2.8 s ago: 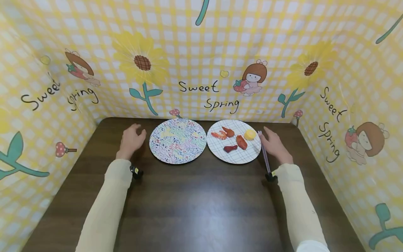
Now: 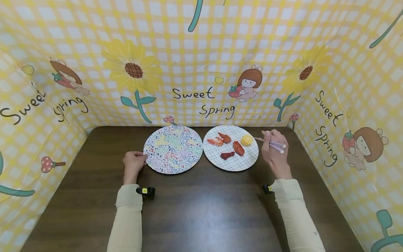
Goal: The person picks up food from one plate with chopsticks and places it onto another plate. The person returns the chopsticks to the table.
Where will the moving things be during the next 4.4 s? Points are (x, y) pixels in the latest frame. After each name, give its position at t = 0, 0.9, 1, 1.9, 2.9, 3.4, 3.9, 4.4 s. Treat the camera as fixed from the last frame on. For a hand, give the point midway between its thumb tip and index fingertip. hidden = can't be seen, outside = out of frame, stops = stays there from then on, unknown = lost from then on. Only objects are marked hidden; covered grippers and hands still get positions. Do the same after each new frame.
pair of purple chopsticks: (271, 143) (251, 146) (249, 145) (244, 135) (240, 134) (238, 137) (236, 141) (230, 142)
right hand: (257, 135) (231, 143) (229, 141) (227, 132) (225, 136) (221, 139) (220, 143) (215, 142)

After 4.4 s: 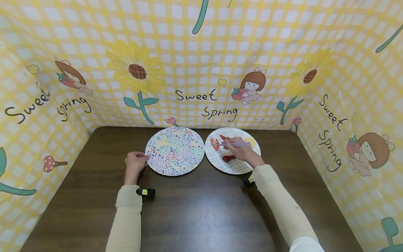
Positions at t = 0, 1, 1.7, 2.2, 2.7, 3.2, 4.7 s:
pair of purple chopsticks: (232, 144) (232, 153) (229, 155) (225, 156) (218, 156) (212, 155) (210, 155)
orange and white shrimp: (215, 143) (214, 143) (210, 138) (205, 138) (200, 141) (196, 143) (193, 146)
right hand: (217, 144) (217, 151) (211, 146) (206, 146) (200, 149) (196, 149) (194, 153)

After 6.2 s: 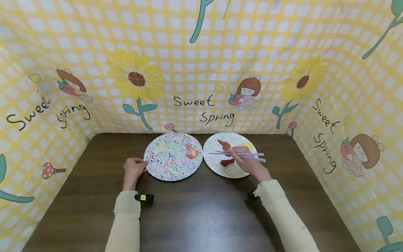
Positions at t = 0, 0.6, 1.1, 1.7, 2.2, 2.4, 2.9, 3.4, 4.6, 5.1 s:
pair of purple chopsticks: (238, 155) (253, 156) (250, 155) (246, 157) (243, 157) (244, 159) (243, 163) (240, 154) (242, 153) (240, 157)
dark red meat piece: (227, 162) (227, 162) (226, 160) (224, 159) (225, 158) (225, 158) (223, 153) stops
right hand: (220, 153) (235, 156) (234, 156) (230, 158) (228, 158) (228, 159) (228, 161) (224, 155) stops

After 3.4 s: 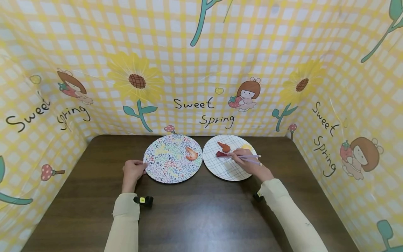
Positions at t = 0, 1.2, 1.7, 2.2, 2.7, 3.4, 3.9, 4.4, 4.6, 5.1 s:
pair of purple chopsticks: (240, 157) (241, 155) (240, 159) (238, 158) (236, 162) (234, 163) (229, 165) (223, 165) (221, 166) (216, 169)
dark red meat piece: (222, 155) (222, 156) (221, 155) (221, 155) (220, 152) (216, 149) (210, 150) (203, 151) (201, 152) (195, 156)
right hand: (224, 157) (227, 158) (225, 159) (224, 158) (221, 159) (216, 155) (210, 155) (205, 156) (203, 158) (197, 162)

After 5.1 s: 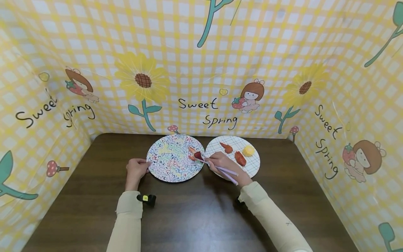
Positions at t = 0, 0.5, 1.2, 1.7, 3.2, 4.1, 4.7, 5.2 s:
pair of purple chopsticks: (219, 169) (215, 169) (211, 169) (210, 167) (215, 162) (232, 159) (246, 155) (247, 152)
dark red meat piece: (198, 156) (195, 158) (191, 161) stops
right hand: (200, 161) (198, 165) (195, 167) (195, 166) (198, 159) (215, 153) (228, 153) unknown

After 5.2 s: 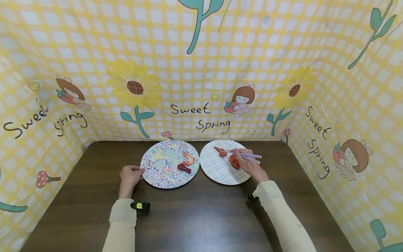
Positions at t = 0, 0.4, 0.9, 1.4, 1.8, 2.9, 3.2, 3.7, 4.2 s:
pair of purple chopsticks: (241, 155) (242, 153) (238, 153) (234, 156) (233, 157) (232, 162) (232, 162) stops
brown chicken drumstick: (221, 152) (221, 152) (222, 151) (220, 152) (219, 151) (219, 148) (217, 147) (216, 147) (213, 147)

